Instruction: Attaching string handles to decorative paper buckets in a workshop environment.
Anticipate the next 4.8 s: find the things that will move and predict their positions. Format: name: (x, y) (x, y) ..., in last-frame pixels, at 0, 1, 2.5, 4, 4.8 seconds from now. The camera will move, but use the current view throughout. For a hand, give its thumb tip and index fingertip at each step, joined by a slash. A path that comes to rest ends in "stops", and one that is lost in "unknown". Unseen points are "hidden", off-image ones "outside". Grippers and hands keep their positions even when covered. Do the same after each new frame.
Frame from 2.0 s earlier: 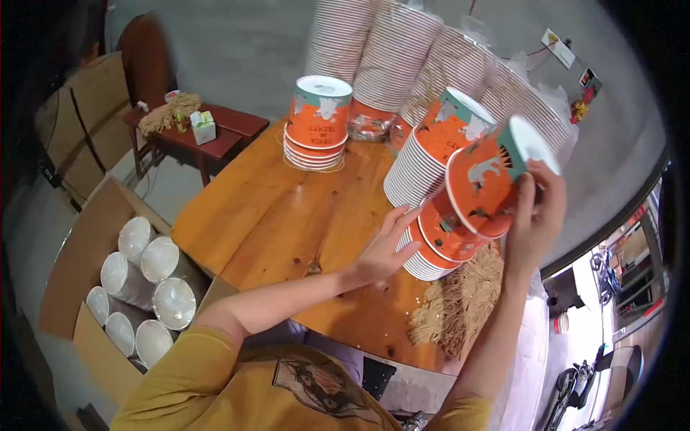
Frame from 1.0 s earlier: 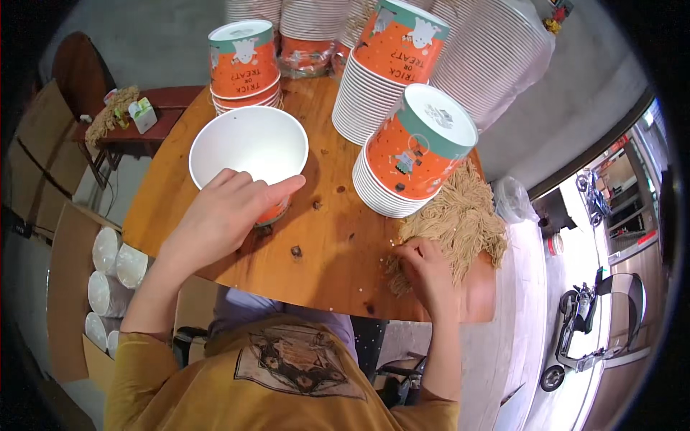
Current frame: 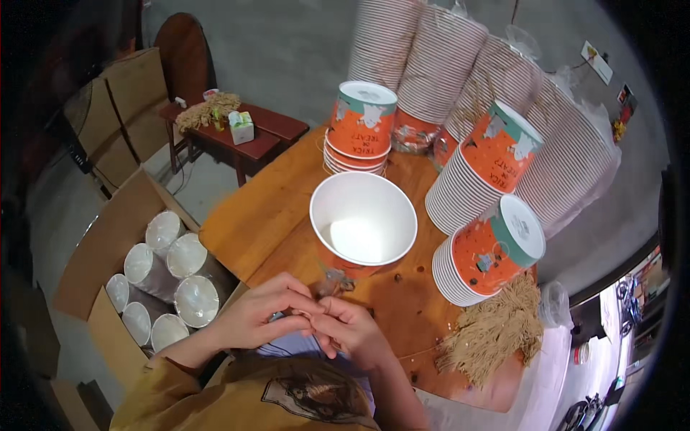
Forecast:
piece of tan twine: hidden (380, 297) (399, 336) (387, 248) (387, 254)
left hand: (307, 326)/(316, 309) (351, 282)/(366, 254) (362, 268)/(381, 252) (378, 247)/(382, 238) (386, 237)/(383, 239)
right hand: (313, 315)/(307, 323) (372, 294)/(376, 298) (369, 272)/(382, 270) (383, 255)/(384, 258) (398, 250)/(396, 247)

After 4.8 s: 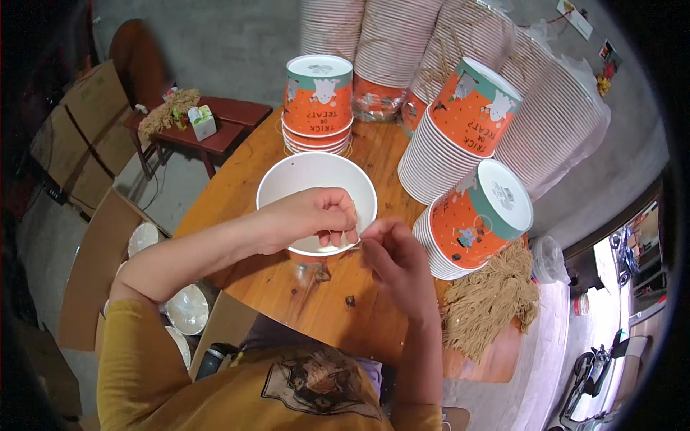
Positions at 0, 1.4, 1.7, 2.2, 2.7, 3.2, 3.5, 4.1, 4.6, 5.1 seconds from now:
orange Halloween paper bucket: (317, 208) (318, 208) (320, 209) (318, 208) (320, 207) (322, 208) (327, 201) stops
left hand: (353, 225)/(351, 227) (355, 241)/(358, 246) (359, 241)/(359, 245) (348, 239)/(358, 233) (345, 242)/(358, 232) (346, 244)/(363, 229) (349, 239)/(367, 221) (344, 240)/(357, 233) (350, 238)/(348, 231) (346, 235)/(343, 228)
right hand: (367, 239)/(364, 235) (368, 251)/(376, 250) (357, 250)/(364, 252) (355, 255)/(357, 248) (364, 244)/(367, 244) (359, 242)/(366, 248) (365, 246)/(371, 241) (359, 247)/(368, 245) (359, 247)/(366, 246) (353, 249)/(361, 249)

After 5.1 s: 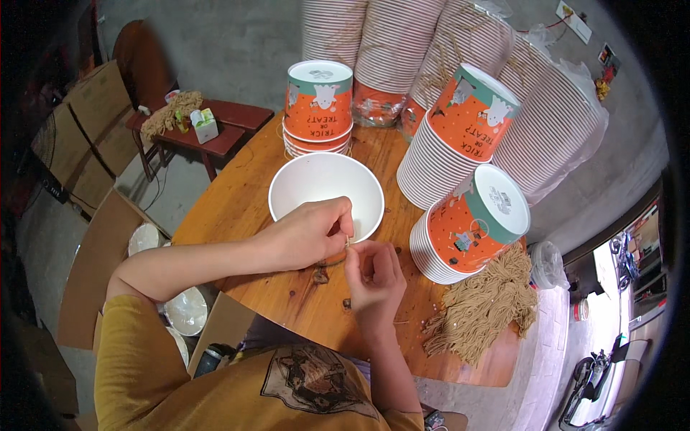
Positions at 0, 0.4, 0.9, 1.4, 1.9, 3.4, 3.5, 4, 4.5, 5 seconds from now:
piece of tan twine: (349, 244) (352, 243) (359, 239) (356, 239) (361, 248) (362, 250) (362, 250) (361, 249) (356, 245) (361, 249)
left hand: (344, 238)/(340, 231) (347, 239)/(347, 228) (351, 238)/(353, 219) (350, 238)/(350, 219) (352, 241)/(352, 222) (346, 245)/(346, 242) (347, 245)/(346, 242) (352, 243)/(345, 244) (353, 235)/(349, 235) (353, 244)/(344, 241)
right hand: (351, 252)/(359, 251) (358, 248)/(365, 246) (364, 246)/(370, 241) (363, 248)/(367, 242) (360, 248)/(362, 243) (366, 257)/(370, 252) (367, 257)/(371, 252) (358, 256)/(367, 243) stops

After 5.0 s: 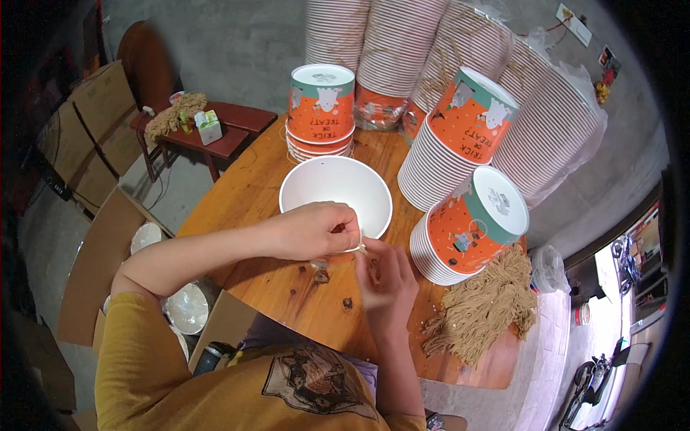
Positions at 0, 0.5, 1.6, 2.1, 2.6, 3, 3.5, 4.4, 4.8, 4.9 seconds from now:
orange Halloween paper bucket: (335, 207) (337, 208) (344, 201) (352, 198) (354, 201) (358, 207) (356, 213) (354, 223) (358, 219) (356, 216)
piece of tan twine: (361, 248) (358, 252) (360, 243) (345, 225) (350, 232) (339, 221) (326, 216) (330, 216) stops
left hand: (353, 244)/(345, 240) (353, 239)/(346, 238) (328, 245)/(332, 238) (331, 236)/(335, 227) (342, 233)/(337, 233) (299, 220)/(310, 220) (315, 217)/(309, 211) (314, 199)/(310, 195) (312, 199)/(308, 195) (311, 191)/(312, 188)
right hand: (362, 255)/(369, 244) (367, 257)/(369, 253) (377, 250)/(378, 247) (358, 222)/(361, 216) (354, 228)/(359, 222) (350, 217)/(356, 214) (335, 209)/(341, 210) (339, 219)/(348, 218) (340, 218)/(349, 217) (343, 210)/(351, 212)

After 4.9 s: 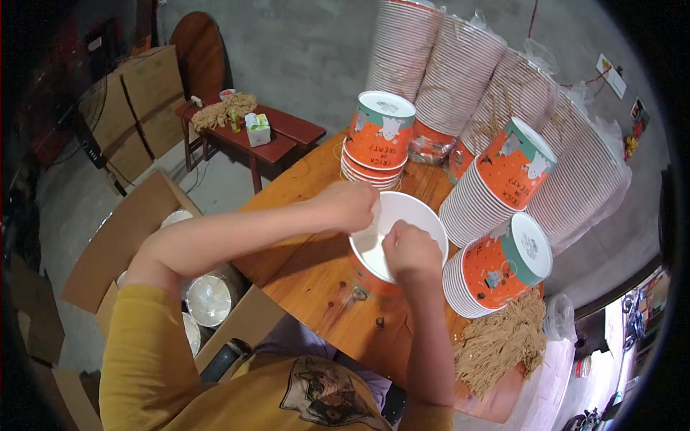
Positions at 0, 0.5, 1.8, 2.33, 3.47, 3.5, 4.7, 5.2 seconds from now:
orange Halloween paper bucket: (396, 241) (377, 228) (380, 229) (380, 229) (374, 229) (374, 229) (381, 223) (379, 221)
piece of tan twine: (379, 235) (428, 240) (432, 258) (427, 256) (423, 243) (423, 243) (416, 217) (414, 215)
left hand: (361, 211)/(361, 209) (386, 187)/(399, 183) (353, 311)/(349, 313) (357, 309)/(357, 297) (366, 266)/(380, 254) (366, 266)/(380, 254) (391, 250)/(391, 246) (393, 255)/(398, 244)
right hand: (390, 234)/(395, 237) (466, 271)/(454, 262) (436, 281)/(434, 271) (362, 301)/(369, 286) (380, 280)/(388, 285) (379, 279)/(388, 285) (393, 262)/(398, 260) (398, 253)/(396, 256)

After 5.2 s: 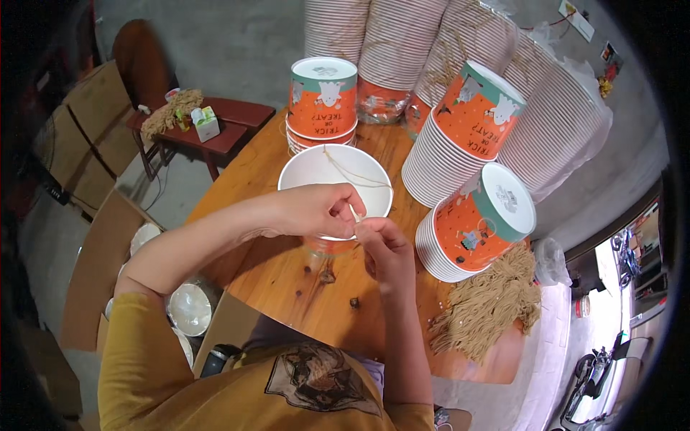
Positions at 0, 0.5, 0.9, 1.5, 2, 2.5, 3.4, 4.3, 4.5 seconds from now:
piece of tan twine: (372, 184) (369, 182) (366, 201) (378, 207) (379, 219) (380, 221) (365, 226) (373, 215) (373, 215)
left hand: (354, 233)/(359, 219) (355, 222)/(361, 223) (364, 232)/(367, 236) (365, 232)/(365, 239) (362, 231)/(369, 225) (357, 231)/(366, 221) (354, 235)/(372, 216) (353, 229)/(352, 224) (356, 229)/(354, 221)
right hand: (361, 229)/(359, 232) (376, 236)/(375, 226) (380, 213)/(380, 207) (374, 244)/(382, 239) (365, 248)/(373, 239) (365, 254)/(368, 235) (366, 234)/(372, 235) (360, 247)/(369, 239) (362, 243)/(372, 239)

